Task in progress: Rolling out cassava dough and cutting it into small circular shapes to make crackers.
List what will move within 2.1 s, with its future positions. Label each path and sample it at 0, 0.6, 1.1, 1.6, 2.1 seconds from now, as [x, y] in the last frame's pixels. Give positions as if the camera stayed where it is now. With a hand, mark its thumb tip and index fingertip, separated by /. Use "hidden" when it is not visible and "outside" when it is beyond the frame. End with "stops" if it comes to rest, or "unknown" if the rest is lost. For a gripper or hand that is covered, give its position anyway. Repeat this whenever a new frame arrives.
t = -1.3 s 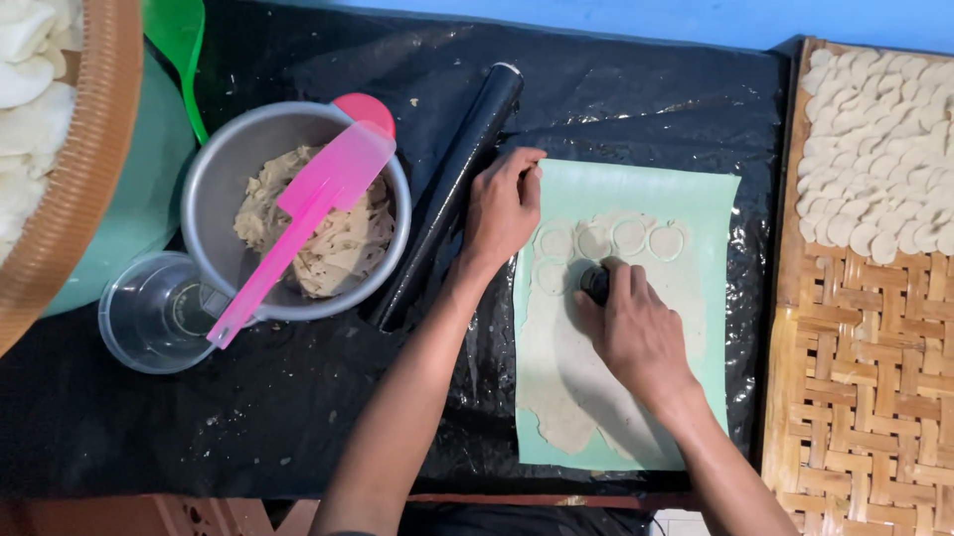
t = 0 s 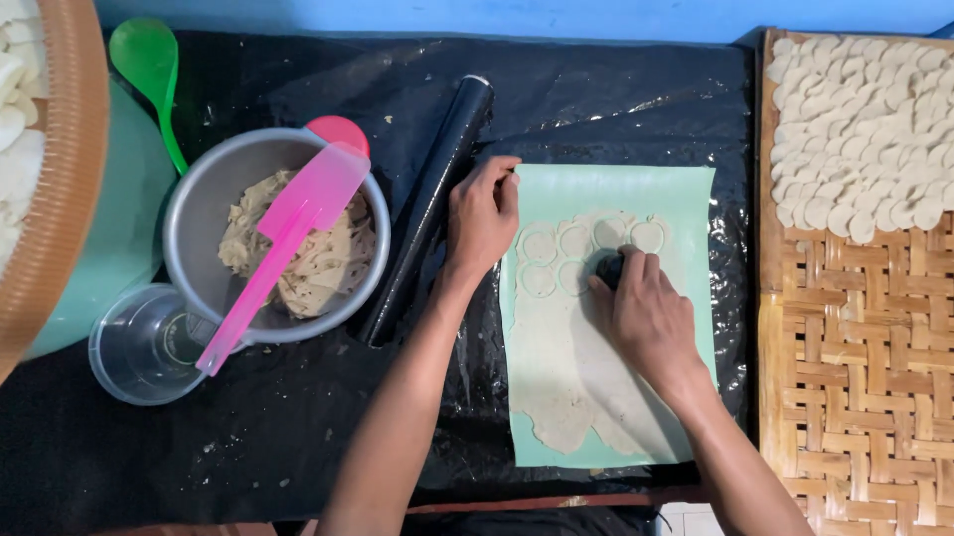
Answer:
small black round dough cutter: [610, 270] [598, 260] [649, 273] [641, 264] [610, 286]
right hand: [591, 280]/[625, 253] [586, 266]/[625, 246] [631, 281]/[667, 257] [629, 269]/[667, 268] [596, 295]/[622, 274]

